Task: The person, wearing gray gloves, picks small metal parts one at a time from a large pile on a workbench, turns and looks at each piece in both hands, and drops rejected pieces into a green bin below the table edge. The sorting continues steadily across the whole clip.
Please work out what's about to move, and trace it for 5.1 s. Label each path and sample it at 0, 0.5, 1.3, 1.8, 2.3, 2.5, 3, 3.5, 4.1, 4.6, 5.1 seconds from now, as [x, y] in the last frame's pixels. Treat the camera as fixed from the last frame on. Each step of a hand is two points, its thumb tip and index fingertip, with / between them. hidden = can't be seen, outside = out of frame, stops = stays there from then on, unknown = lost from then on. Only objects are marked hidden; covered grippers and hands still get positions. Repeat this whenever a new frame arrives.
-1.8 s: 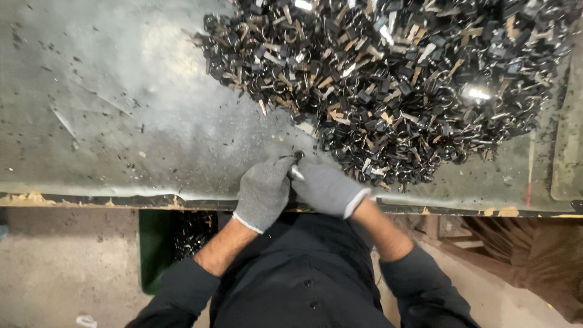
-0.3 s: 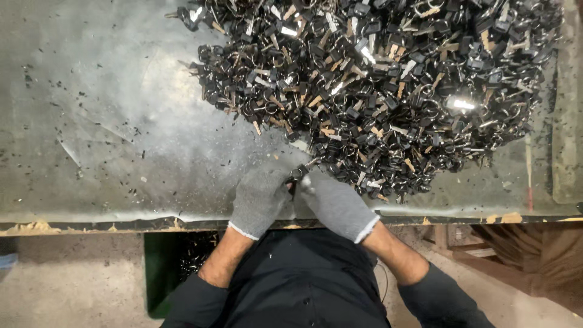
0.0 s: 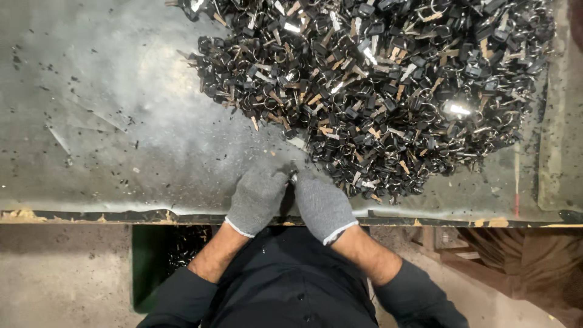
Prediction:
black-headed keys on a ring: [291, 173] [291, 162] [293, 173] [241, 240] hidden hidden hidden hidden hidden hidden hidden
black-headed keys on a ring: hidden hidden hidden hidden [301, 170] [292, 170] [286, 166] [288, 163] stops
small metal trimming blade: [294, 179] [293, 182] [292, 187] [303, 188] [298, 189] [297, 190] [302, 187] [299, 181] [297, 175] [293, 175] hidden
left hand: [281, 182]/[284, 177] [278, 188]/[289, 172] [279, 191]/[277, 190] [248, 183]/[256, 179] [298, 163]/[292, 162] [291, 180]/[287, 172] [284, 178]/[281, 159] [279, 180]/[280, 161] [276, 182]/[281, 166] [278, 183]/[284, 166] [276, 187]/[278, 175]
right hand: [304, 191]/[308, 184] [304, 193]/[306, 174] [295, 194]/[300, 180] [304, 196]/[311, 188] [306, 202]/[313, 193] [299, 202]/[305, 158] [301, 193]/[302, 177] [304, 189]/[303, 179] [296, 189]/[302, 180] [303, 188]/[305, 183] [300, 192]/[304, 180]

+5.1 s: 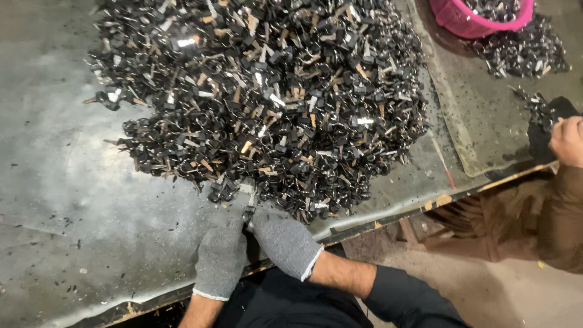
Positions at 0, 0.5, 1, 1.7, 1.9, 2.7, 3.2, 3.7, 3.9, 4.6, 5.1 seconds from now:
small metal trimming blade: hidden hidden hidden hidden [262, 222] [259, 229] [267, 237] [256, 248] [275, 212] [261, 222] [266, 220]
left hand: [240, 237]/[239, 225] [241, 231]/[243, 223] [239, 234]/[244, 217] [248, 235]/[246, 217] [244, 234]/[244, 220] [245, 242]/[244, 242] [248, 241]/[243, 230] [237, 224]/[238, 204] [244, 222]/[237, 201] [246, 231]/[244, 219] [246, 232]/[240, 223]
right hand: [264, 234]/[264, 221] [269, 230]/[276, 217] [268, 231]/[260, 212] [267, 224]/[264, 212] [266, 228]/[277, 222] [265, 238]/[263, 210] [279, 240]/[273, 221] [258, 257]/[263, 232] [276, 225]/[287, 217] [264, 238]/[270, 225] [266, 235]/[273, 222]

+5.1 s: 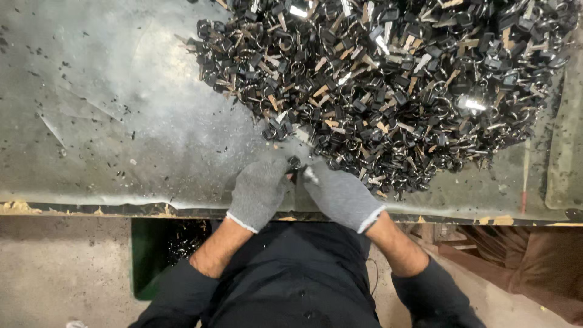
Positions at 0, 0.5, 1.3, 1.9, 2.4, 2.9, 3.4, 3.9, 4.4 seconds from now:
black-headed keys on a ring: [293, 164] [297, 164] [298, 173] [300, 171] [260, 191] hidden hidden hidden hidden
black-headed keys on a ring: [276, 128] [276, 128] [276, 128] [276, 128] [276, 128] [295, 163] [302, 167] [299, 164] [302, 162]
small metal trimming blade: [309, 173] [303, 172] [308, 178] [303, 176] [307, 181] [299, 191] [303, 182] [302, 175] hidden
left hand: [286, 178]/[283, 167] [287, 177]/[291, 164] [284, 179]/[280, 170] [287, 184]/[281, 185] [238, 191]/[257, 183] [290, 166]/[295, 162] [284, 176]/[291, 162] [286, 176]/[288, 164] [286, 175]/[296, 157]
right hand: [305, 188]/[315, 177] [304, 177]/[312, 163] [310, 191]/[316, 168] [311, 176]/[320, 175] [308, 193]/[318, 185] [308, 201]/[313, 190] [302, 198]/[307, 187] [298, 185]/[308, 176] [320, 184]/[321, 176]

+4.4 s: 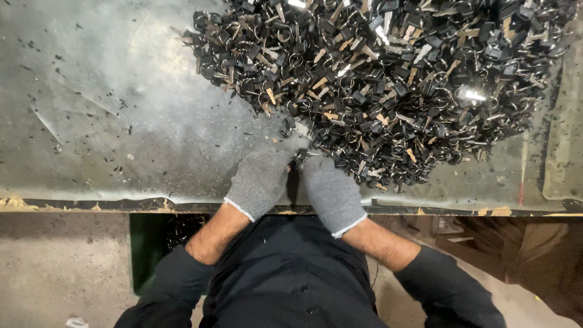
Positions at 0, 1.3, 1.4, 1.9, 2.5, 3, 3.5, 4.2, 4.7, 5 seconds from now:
black-headed keys on a ring: [302, 156] [298, 156] [296, 153] [292, 148] [297, 154] [304, 160] [290, 156] [295, 169] [248, 206] hidden
small metal trimming blade: hidden [299, 167] [298, 165] [296, 162] [295, 174] [317, 169] [297, 168] [305, 174] [305, 181] [296, 181]
left hand: [285, 169]/[295, 151] [283, 170]/[289, 149] [285, 172]/[288, 150] [278, 173]/[282, 153] [287, 183]/[278, 182] [298, 162]/[295, 153] [285, 172]/[285, 162] [281, 177]/[278, 171] [244, 190]/[244, 191] [291, 127]/[289, 112]
right hand: [320, 178]/[320, 169] [302, 176]/[311, 167] [302, 175]/[310, 167] [292, 179]/[297, 167] [292, 184]/[296, 182] [317, 180]/[326, 176] [301, 177]/[310, 168] [305, 186]/[314, 168] [303, 194]/[303, 159] [299, 199]/[307, 149]

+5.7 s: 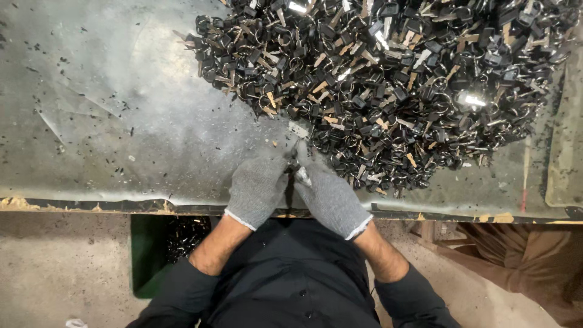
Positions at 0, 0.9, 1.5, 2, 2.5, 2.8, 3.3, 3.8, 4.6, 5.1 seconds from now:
black-headed keys on a ring: [293, 164] [296, 158] [296, 161] [295, 160] [290, 151] [292, 154] [292, 159] [289, 163] [291, 158] [294, 161]
small metal trimming blade: [302, 176] [309, 171] [305, 164] [310, 162] [295, 180] [291, 175] [296, 177] [302, 190] [296, 166] [300, 171]
left hand: [282, 177]/[286, 158] [286, 176]/[288, 159] [284, 176]/[286, 152] [280, 177]/[281, 157] [280, 174]/[289, 160] [276, 178]/[290, 162] [281, 184]/[292, 166] [269, 164]/[273, 137] [281, 172]/[285, 153] [283, 173]/[283, 159]
right hand: [298, 187]/[304, 148] [308, 184]/[317, 171] [304, 180]/[313, 174] [303, 175]/[313, 166] [305, 182]/[307, 155] [292, 189]/[297, 172] [306, 184]/[307, 172] [305, 200]/[316, 193] [298, 172]/[308, 172] [303, 183]/[312, 176]

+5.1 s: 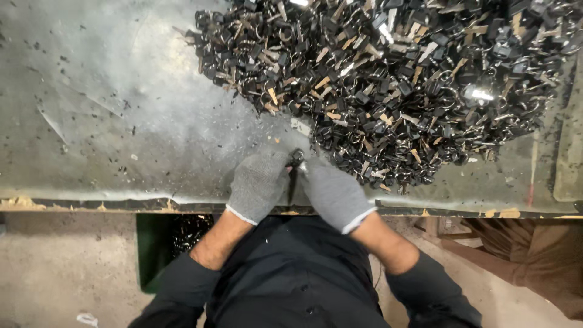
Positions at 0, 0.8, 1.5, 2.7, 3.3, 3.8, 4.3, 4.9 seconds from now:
left hand: [286, 170]/[286, 156] [281, 172]/[291, 155] [286, 181]/[281, 182] [291, 174]/[289, 163] [288, 173]/[289, 163] [287, 174]/[292, 161] [286, 173]/[292, 155] [290, 176]/[284, 177]
right hand: [306, 179]/[315, 172] [298, 179]/[308, 168] [301, 189]/[308, 179] [309, 180]/[315, 163] [313, 174]/[320, 143] [309, 175]/[315, 154] [298, 173]/[309, 161] [299, 186]/[306, 176]

